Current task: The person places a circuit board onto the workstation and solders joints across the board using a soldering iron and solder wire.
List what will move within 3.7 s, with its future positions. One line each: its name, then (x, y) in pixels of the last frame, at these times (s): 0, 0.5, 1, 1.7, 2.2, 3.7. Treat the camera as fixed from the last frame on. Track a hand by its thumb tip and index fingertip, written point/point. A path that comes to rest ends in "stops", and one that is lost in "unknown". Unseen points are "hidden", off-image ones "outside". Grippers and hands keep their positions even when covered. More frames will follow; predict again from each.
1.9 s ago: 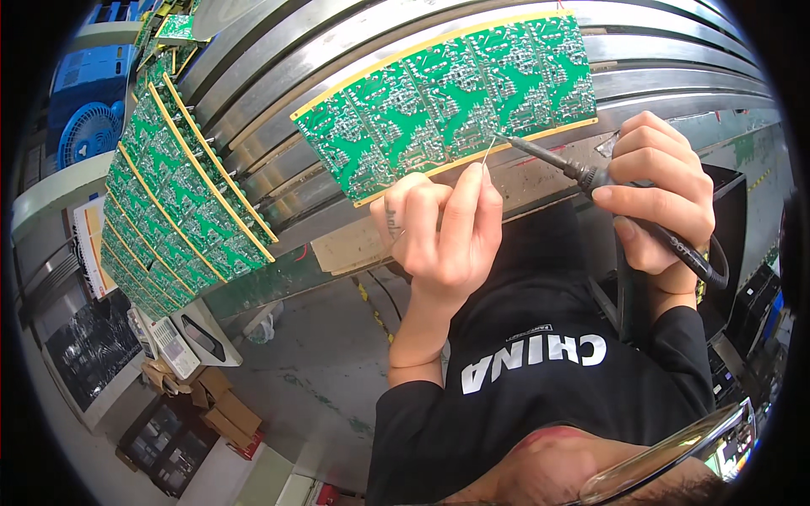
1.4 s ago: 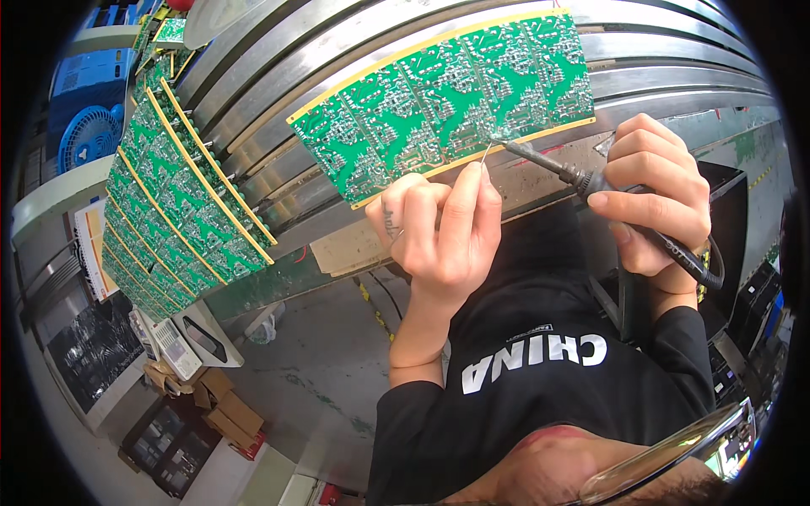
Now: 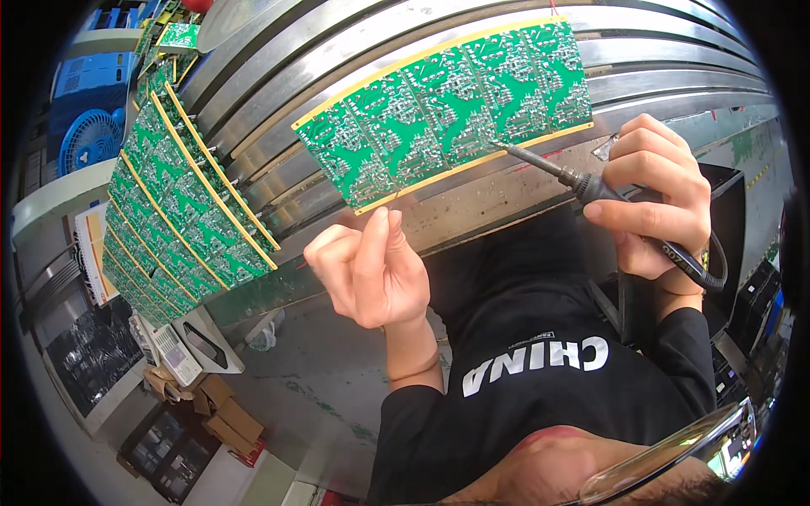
black soldering iron: (597, 191) (599, 190) (598, 191) (562, 210) (546, 198) (552, 169)
thin solder wire: (394, 202) (392, 190) (380, 193) (408, 195) (430, 174) (430, 174)
left hand: (384, 208)/(375, 205) (384, 201)/(376, 203) (380, 200)/(372, 202) (400, 208)/(396, 207) (421, 194)/(414, 191) (421, 191)/(414, 188)
right hand: (614, 227)/(591, 203) (616, 230)/(593, 204) (614, 231)/(591, 203) (589, 246)/(572, 205) (565, 228)/(546, 196) (582, 212)/(558, 171)

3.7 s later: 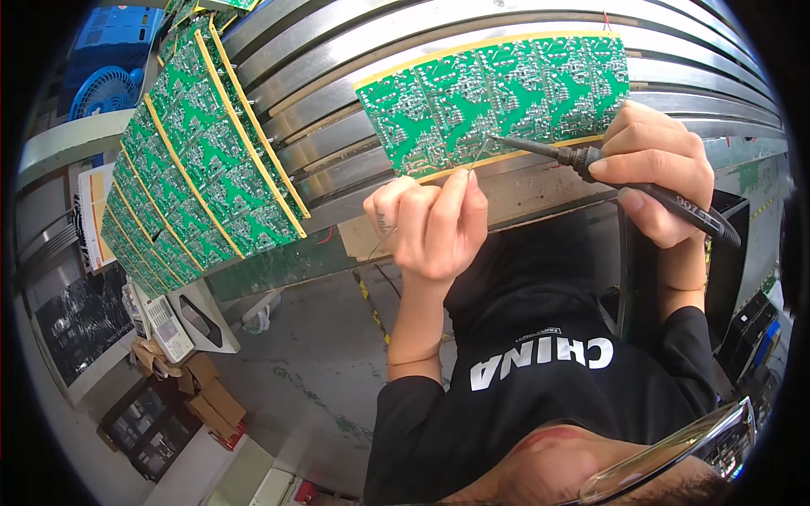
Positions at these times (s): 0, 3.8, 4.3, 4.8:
black soldering iron: (600, 166) hidden (693, 120) (655, 148)
thin solder wire: (477, 158) (586, 217) (529, 131) (543, 103)
left hand: (464, 174)/(461, 169) (669, 237)/(660, 224) (507, 150)/(516, 137) (521, 124)/(530, 115)

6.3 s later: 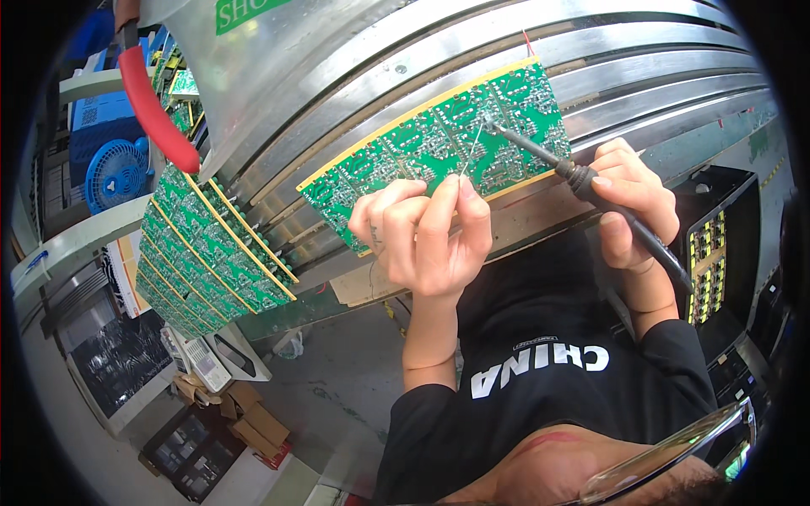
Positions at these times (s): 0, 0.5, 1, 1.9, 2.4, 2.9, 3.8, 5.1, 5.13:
black soldering iron: (589, 185) (611, 13) (618, 165) (610, 200) (608, 188) (617, 168) (561, 192) (590, 234) (589, 234)
thin solder wire: (467, 162) (469, 158) (471, 179) (501, 191) (503, 186) (504, 181) (495, 204) (502, 192) (503, 192)
green circuit board panel: (442, 144) (442, 144) (442, 144) (442, 144) (442, 144) (442, 144) (409, 162) (399, 168) (399, 168)
left hand: (457, 180)/(456, 178) (456, 181)/(457, 180) (458, 202)/(460, 203) (489, 214)/(488, 209) (491, 210)/(490, 206) (492, 200)/(493, 196) (478, 221)/(476, 221) (490, 213)/(489, 207) (491, 212)/(490, 206)
right hand: (601, 220)/(599, 178) outside (647, 199)/(620, 154) (633, 228)/(611, 197) (637, 220)/(613, 188) (652, 203)/(619, 172) (595, 226)/(562, 189) (594, 266)/(593, 236) (593, 267)/(591, 238)

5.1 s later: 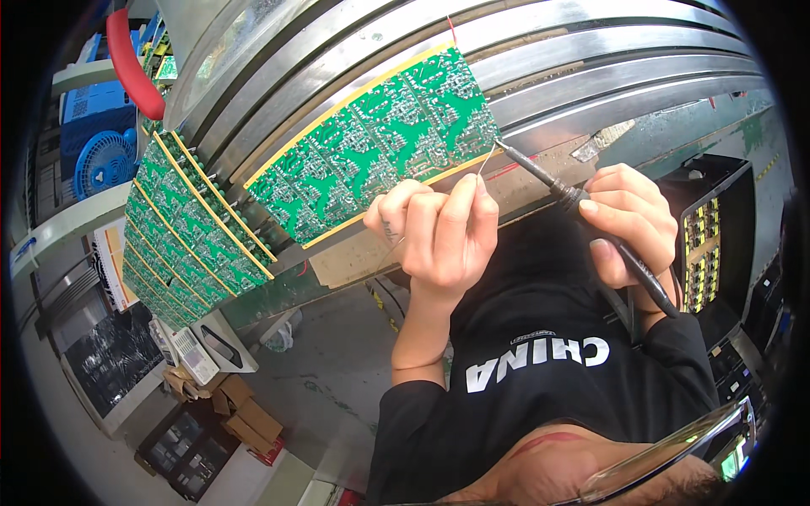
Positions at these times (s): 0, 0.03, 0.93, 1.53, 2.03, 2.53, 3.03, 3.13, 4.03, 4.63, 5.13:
black soldering iron: (578, 202) (578, 203) (569, 201) (563, 201) (575, 203) (611, 173) (582, 169) (569, 172) (534, 185) (531, 188) (598, 152)
thin solder wire: (485, 162) (486, 162) (465, 172) (458, 173) (449, 194) (451, 166) (434, 145) (426, 143) (439, 131) (441, 126) (438, 113)
left hand: (472, 185)/(471, 177) (474, 184)/(472, 176) (455, 192)/(452, 184) (448, 190)/(444, 181) (431, 207)/(426, 198) (435, 179)/(432, 173) (417, 165)/(417, 161) (415, 164)/(411, 160) (433, 153)/(424, 148) (432, 144)/(426, 138) (412, 141)/(415, 135)
right hand: (585, 238)/(582, 203) (584, 239)/(580, 205) (582, 237)/(572, 200) (575, 232)/(566, 199) (589, 230)/(577, 196) (645, 218)/(624, 159) (607, 205)/(591, 160) (589, 210)/(575, 167) (542, 220)/(534, 180) (538, 226)/(525, 186) (619, 198)/(606, 142)

